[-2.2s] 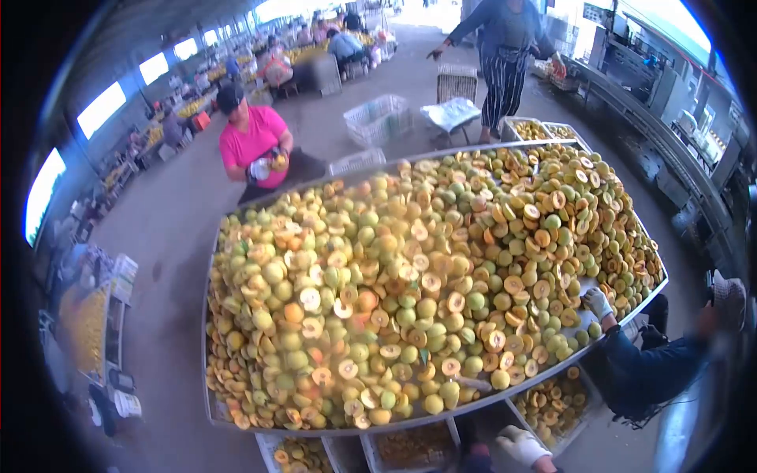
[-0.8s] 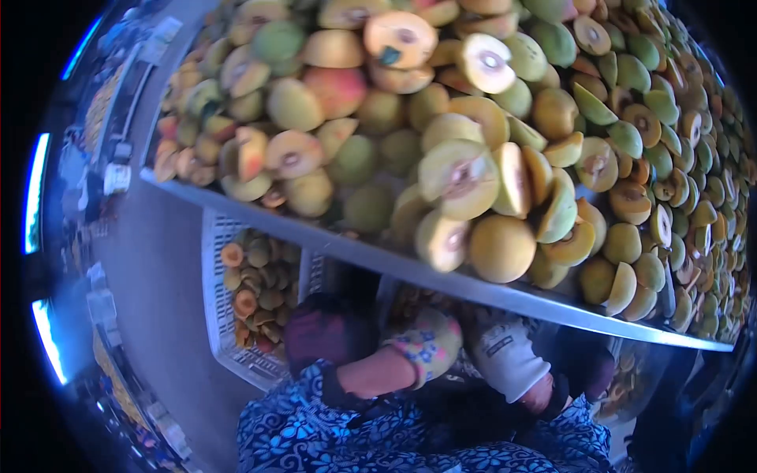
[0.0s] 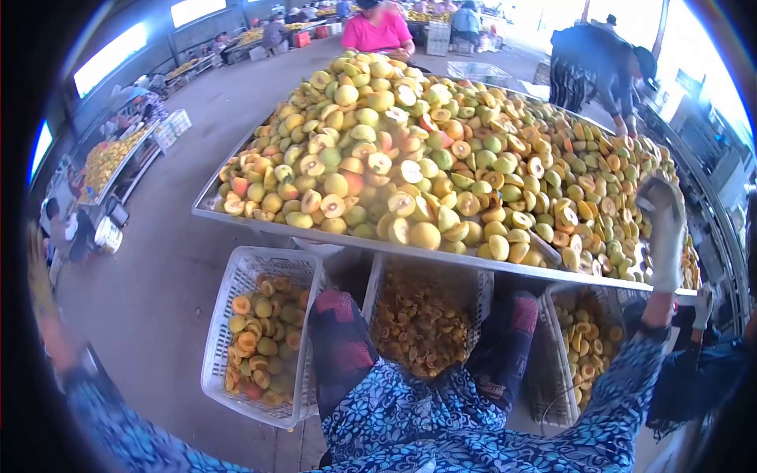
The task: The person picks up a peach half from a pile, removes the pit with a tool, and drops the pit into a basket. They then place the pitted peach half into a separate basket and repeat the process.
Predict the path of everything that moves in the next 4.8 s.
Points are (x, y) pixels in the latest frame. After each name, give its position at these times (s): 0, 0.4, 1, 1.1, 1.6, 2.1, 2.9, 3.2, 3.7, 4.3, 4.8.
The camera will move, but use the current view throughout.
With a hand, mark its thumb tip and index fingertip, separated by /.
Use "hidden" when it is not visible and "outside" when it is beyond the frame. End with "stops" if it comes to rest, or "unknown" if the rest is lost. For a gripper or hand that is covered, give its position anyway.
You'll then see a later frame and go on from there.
pitting tool with wooden handle and metal loop: (542, 247) (542, 247) (537, 242) (539, 243) (556, 211) (444, 275) (431, 309) (420, 302) (421, 306) (431, 302) (429, 301)
yellow peach half: (311, 201) (311, 201) (336, 183) (337, 183) (356, 184) (382, 265) (409, 292) (408, 288) (417, 289) (418, 286) (430, 291)
right hand: (661, 190)/(653, 175) (606, 157)/(604, 151) (547, 246)/(550, 243) (542, 252)/(546, 244) (554, 224)/(543, 222) (439, 297)/(436, 282) (428, 321)/(440, 314) (416, 311)/(423, 303) (419, 314)/(413, 310) (436, 309)/(422, 321) (440, 310)/(442, 333)

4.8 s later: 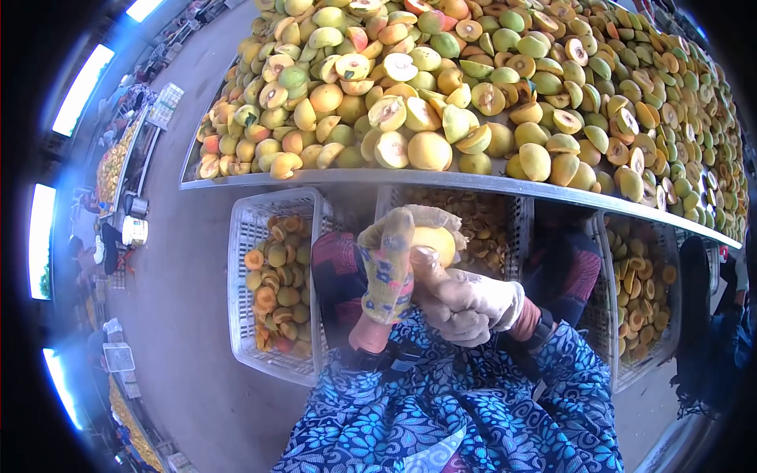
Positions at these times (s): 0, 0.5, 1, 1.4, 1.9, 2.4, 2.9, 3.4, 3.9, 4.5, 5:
pitting tool with wooden handle and metal loop: (427, 266) (453, 254) (460, 297) (439, 285) (392, 294) (407, 298) (413, 276) (419, 264) (412, 267) (452, 287) (435, 294)
yellow-green peach half: (387, 114) (387, 114) (388, 109) (346, 201) (361, 282) (382, 285) (392, 257) (409, 235) (398, 238) hidden hidden
yellow-orange peach half: (285, 166) (285, 166) (285, 166) (285, 166) (285, 166) (285, 166) (285, 166) (285, 166) (285, 166) (285, 166) (275, 190)
left hand: (411, 217)/(437, 219) (242, 272)/(230, 261) (393, 121)/(367, 107) (319, 179)/(352, 161) (320, 258)/(374, 238) (343, 251)/(398, 253) (362, 226)/(405, 230) (403, 194)/(430, 228) (379, 185)/(419, 224) (250, 224)/(231, 198) (228, 181)/(267, 158)
right hand: (438, 288)/(446, 316) (457, 266)/(471, 264) (455, 314)/(472, 303) (432, 313)/(440, 295) (378, 320)/(389, 300) (400, 325)/(401, 306) (403, 306)/(400, 292) (410, 288)/(409, 291) (428, 289)/(430, 309) (453, 310)/(468, 299) (426, 312)/(438, 303)

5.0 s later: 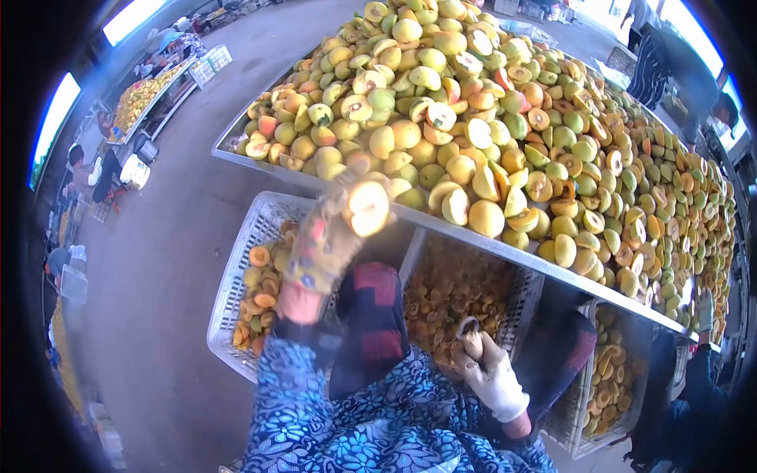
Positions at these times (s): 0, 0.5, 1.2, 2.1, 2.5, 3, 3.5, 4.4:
pitting tool with wooden handle and metal loop: (472, 341) (464, 345) (469, 342) (466, 340) (465, 337) (462, 340) (478, 339) (464, 311)
yellow-orange peach half: (367, 207) (459, 320) (472, 319) (436, 306) (263, 256) hidden hidden hidden
pale yellow peach half: (455, 206) (455, 206) (455, 206) (455, 206) (455, 206) (466, 206) (446, 195) (441, 293)
left hand: (331, 178)/(370, 173) (443, 291)/(472, 291) (478, 305)/(488, 307) (420, 268)/(445, 280) (271, 276)/(260, 243) (471, 219)/(482, 204) (447, 214)/(447, 195) (423, 272)/(458, 277)
right hand: (461, 355)/(472, 349) (446, 363)/(452, 354) (456, 362)/(449, 348) (483, 371)/(461, 385) (467, 348)/(482, 348) (459, 358)/(476, 353) (470, 360)/(481, 350) (449, 328)/(463, 285)

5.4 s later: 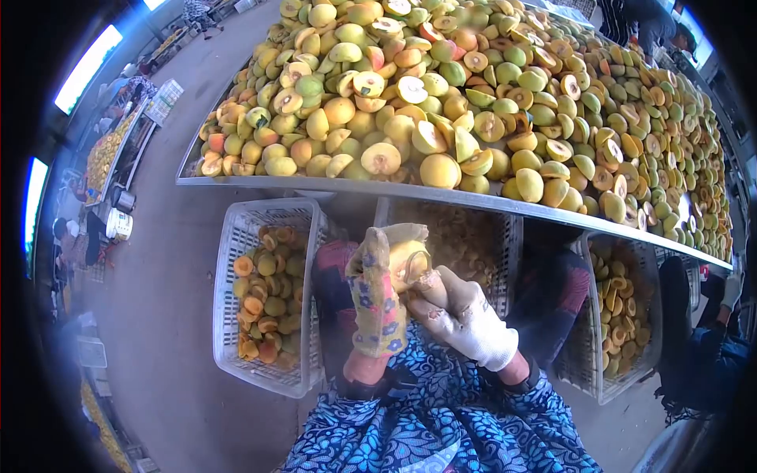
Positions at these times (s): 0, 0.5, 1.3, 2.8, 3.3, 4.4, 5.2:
pitting tool with wooden handle and metal loop: (428, 283) (424, 282) (453, 276) (432, 287) (408, 303) (431, 299) (379, 307)
pale yellow peach half: (407, 263) (412, 257) (449, 250) hidden (413, 285) hidden hidden
pale yellow peach half: (380, 158) (380, 158) (380, 158) (380, 158) (380, 158) (381, 154) (356, 282)
left hand: (373, 231)/(413, 231) (382, 232)/(416, 233) (433, 219)/(454, 233) (444, 233)/(446, 246) (404, 244)/(432, 282) (390, 161)/(381, 139) (320, 273)/(357, 261)
right hand: (415, 309)/(426, 296) (415, 305)/(429, 292) (447, 292)/(448, 312) (425, 306)/(438, 322) (425, 316)/(428, 340) (433, 314)/(449, 310) (368, 332)/(378, 315)

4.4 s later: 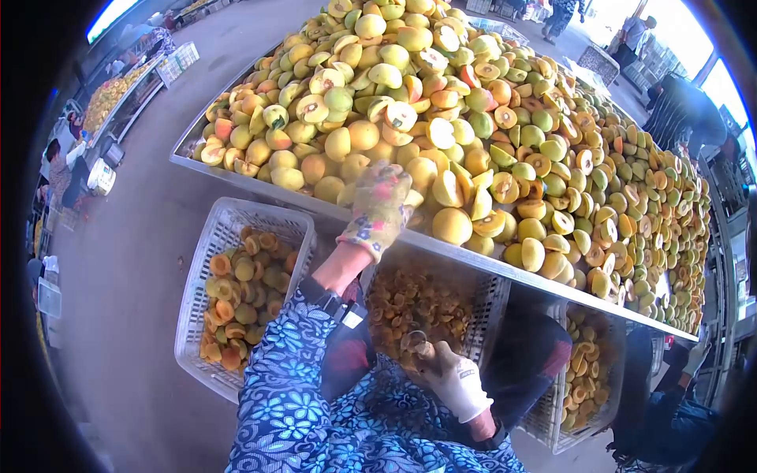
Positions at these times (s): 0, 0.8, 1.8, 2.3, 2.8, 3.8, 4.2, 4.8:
pitting tool with wooden handle and metal loop: (422, 349) (385, 359) (402, 366) (420, 371) (430, 348) (440, 348) (417, 357) (420, 368)
pale yellow peach half: (400, 195) (372, 336) (414, 345) (433, 349) (267, 278) hidden hidden hidden
large orange-yellow peach half: (452, 226) (452, 226) (452, 226) (452, 226) (452, 226) (391, 287) (399, 339) (414, 353)
peach pit with yellow flesh: hidden hidden hidden hidden hidden (394, 289) (406, 345) hidden
left hand: (408, 205)/(404, 180) (340, 326)/(373, 315) (393, 313)/(412, 334) (451, 339)/(443, 350) (269, 261)/(267, 254) (357, 255)/(399, 242) (376, 332)/(407, 310) (417, 337)/(428, 335)
right hand: (422, 363)/(438, 361) (370, 383)/(381, 366) (391, 387)/(388, 379) (425, 395)/(424, 404) (433, 352)/(445, 351) (427, 370)/(436, 360) (400, 381)/(402, 363) (410, 386)/(412, 381)

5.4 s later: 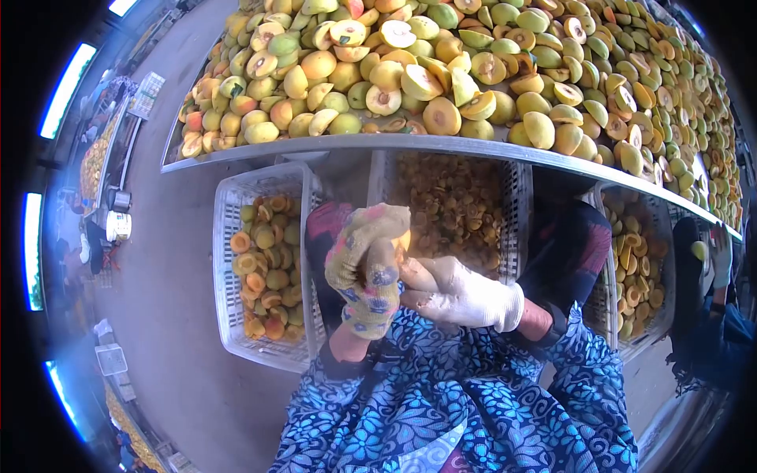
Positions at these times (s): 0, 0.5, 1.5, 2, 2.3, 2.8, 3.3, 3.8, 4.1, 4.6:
pitting tool with wooden handle and metal loop: (413, 273) (416, 260) (410, 271) (416, 263) (426, 262) (431, 259) (416, 272) (426, 246) (435, 255) (446, 274)
large orange-yellow peach half: (401, 242) (406, 227) (406, 244) (418, 241) (425, 240) (436, 237) (419, 249) (389, 229) (248, 268) (268, 236)
left hand: (387, 243)/(397, 222) (399, 212)/(407, 201) (398, 219)/(411, 221) (418, 212)/(422, 208) (430, 206)/(433, 204) (436, 221)/(449, 226) (417, 238)/(428, 239) (348, 194)/(382, 190) (229, 250)/(246, 240) (215, 200)/(277, 196)
right hand: (402, 304)/(390, 291) (402, 283)/(396, 282) (399, 296)/(398, 297) (405, 282)/(403, 289) (418, 281)/(411, 291) (432, 279)/(446, 297) (418, 296)/(419, 309) (421, 284)/(423, 287) (439, 275)/(455, 267) (446, 288)/(459, 275)

